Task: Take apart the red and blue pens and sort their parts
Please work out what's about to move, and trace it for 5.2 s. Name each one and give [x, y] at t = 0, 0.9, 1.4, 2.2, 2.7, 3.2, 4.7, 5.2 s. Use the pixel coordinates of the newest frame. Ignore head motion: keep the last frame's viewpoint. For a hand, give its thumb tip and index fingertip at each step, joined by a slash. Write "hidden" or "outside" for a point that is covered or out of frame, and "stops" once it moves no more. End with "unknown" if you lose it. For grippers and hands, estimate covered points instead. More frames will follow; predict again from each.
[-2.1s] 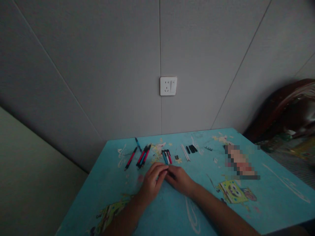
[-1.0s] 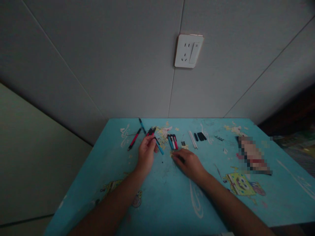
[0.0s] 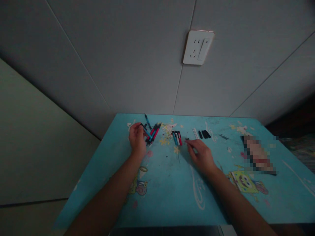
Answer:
blue pen barrel: [147, 132] [150, 134] [152, 136] [154, 136] [158, 140] [162, 144] [172, 156] [172, 156]
left hand: [142, 127]/[140, 125] [146, 128]/[145, 125] [149, 129]/[148, 126] [153, 131]/[153, 127] [157, 135]/[157, 131] [161, 138]/[163, 134] unknown
right hand: [189, 147]/[184, 143] [149, 154]/[152, 149] [150, 156]/[154, 155] [239, 142]/[238, 141] [234, 149]/[233, 150] [236, 147]/[236, 149] outside [142, 214]/[109, 207]

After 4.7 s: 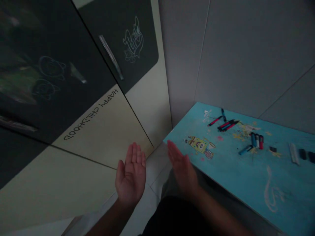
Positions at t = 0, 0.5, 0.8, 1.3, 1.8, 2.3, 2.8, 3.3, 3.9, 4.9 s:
blue pen barrel: [245, 150] [245, 150] [245, 150] [245, 150] [245, 150] [245, 150] [244, 145] [247, 139] [256, 139] [251, 135]
left hand: [126, 163]/[134, 145] [128, 151]/[138, 132] unknown
right hand: [185, 156]/[169, 146] [233, 148]/[210, 137] [230, 156]/[228, 139] [234, 142]/[214, 131] [247, 151]/[226, 142] [246, 157]/[242, 153] [242, 153]/[242, 152] [246, 147]/[246, 140] [253, 147]/[250, 148] [264, 149]/[262, 143]

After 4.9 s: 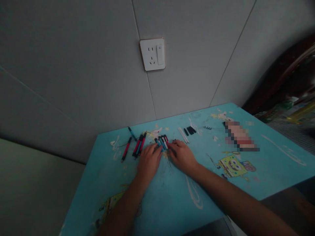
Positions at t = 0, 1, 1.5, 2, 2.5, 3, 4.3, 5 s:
red pen: [142, 145] [142, 145] [143, 144] [144, 143] [145, 143] [162, 151] [157, 149] [160, 150]
black pen grip: [145, 136] [145, 136] [146, 136] [148, 136] [150, 135] [171, 148] [167, 144] [171, 147]
small metal pen tip: hidden hidden hidden hidden [152, 132] hidden [174, 141] [215, 128]
right hand: [172, 150]/[168, 145] [170, 152]/[168, 145] [169, 154]/[167, 149] [170, 152]/[167, 148] [172, 147]/[167, 146] [176, 140]/[177, 153] [178, 139]/[176, 138] [218, 128]/[218, 129]

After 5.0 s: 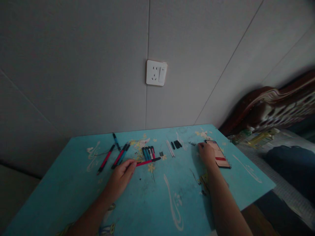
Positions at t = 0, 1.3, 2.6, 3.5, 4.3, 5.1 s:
red pen: [145, 163] [149, 170] [145, 179] [146, 178] [148, 184] [143, 182]
small metal pen tip: [197, 145] [189, 143] stops
left hand: [136, 164]/[138, 166] [140, 171]/[143, 169] [140, 182]/[138, 185] [142, 181]/[138, 185] [142, 183]/[144, 182] [144, 184]/[139, 191]
right hand: [200, 145]/[199, 146] [159, 169]/[157, 176] [150, 179]/[154, 178] [154, 179]/[155, 181] [156, 186]/[155, 196] [153, 180]/[150, 178]

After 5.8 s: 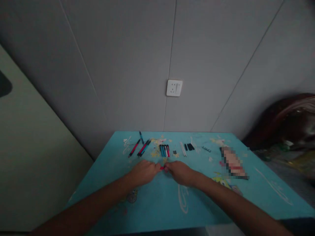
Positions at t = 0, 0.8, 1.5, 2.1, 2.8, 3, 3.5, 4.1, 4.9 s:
red pen: [162, 168] [161, 162] [161, 163] [161, 164] [159, 162] stops
black pen grip: hidden [169, 162] [168, 161] [169, 160] [175, 153] [177, 152] [195, 145] [194, 146] [190, 143]
left hand: [158, 169]/[155, 171] [162, 164]/[157, 166] [161, 164]/[157, 166] [161, 167]/[157, 169] [155, 164]/[165, 158] stops
right hand: [166, 169]/[167, 173] [169, 168]/[170, 163] [169, 164]/[169, 163] [168, 166]/[167, 163] [176, 155]/[174, 155] [179, 153]/[177, 153] [197, 148]/[195, 145] [197, 149]/[196, 147] [184, 151]/[182, 149]

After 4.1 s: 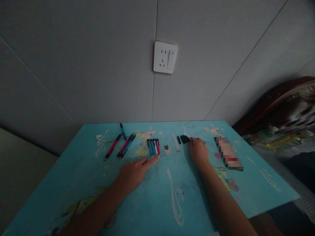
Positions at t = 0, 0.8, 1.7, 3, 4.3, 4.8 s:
white ink refill: [162, 155] [162, 156] [162, 157] [162, 158] [162, 160] [179, 140]
right hand: [192, 142]/[191, 139] [178, 147]/[175, 144] [174, 146]/[174, 145] [173, 149]/[172, 148] [165, 161]/[163, 159] [185, 144]/[183, 143]

